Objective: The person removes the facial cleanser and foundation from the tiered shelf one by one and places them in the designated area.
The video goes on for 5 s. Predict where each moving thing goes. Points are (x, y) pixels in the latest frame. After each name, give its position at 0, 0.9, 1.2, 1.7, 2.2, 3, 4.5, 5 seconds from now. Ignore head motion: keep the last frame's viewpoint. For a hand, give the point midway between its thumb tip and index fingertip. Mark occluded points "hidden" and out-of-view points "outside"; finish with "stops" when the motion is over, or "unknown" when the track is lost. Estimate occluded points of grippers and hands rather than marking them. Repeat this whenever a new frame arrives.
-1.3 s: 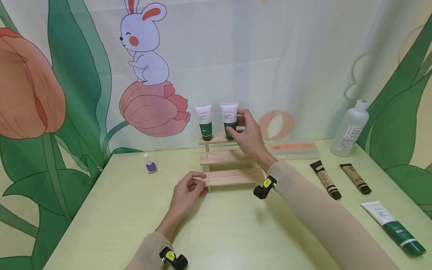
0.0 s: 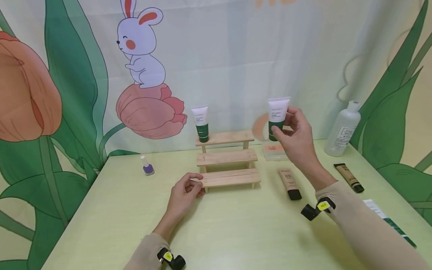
white and green cleanser tube: (277, 119) (360, 161) (365, 186) (362, 216) (353, 223) (341, 220) stops
right hand: (271, 119) (339, 153) (341, 174) (341, 199) (334, 205) (339, 201) (242, 128) (223, 127)

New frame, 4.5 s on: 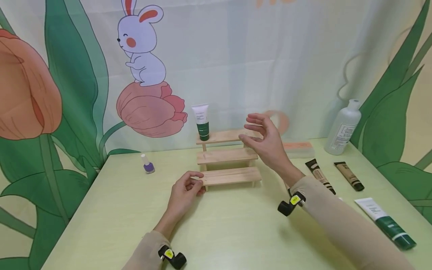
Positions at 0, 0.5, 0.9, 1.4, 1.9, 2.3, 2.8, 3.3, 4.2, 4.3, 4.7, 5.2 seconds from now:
white and green cleanser tube: (202, 122) (202, 122) (202, 122) (202, 122) (207, 123) (220, 120) (258, 122) (298, 144) (309, 198) (309, 204) (309, 216) (309, 224)
right hand: (243, 127) (223, 126) (210, 121) (204, 121) (208, 121) (220, 118) (255, 121) (292, 142) (301, 188) (301, 193) (301, 203) (299, 210)

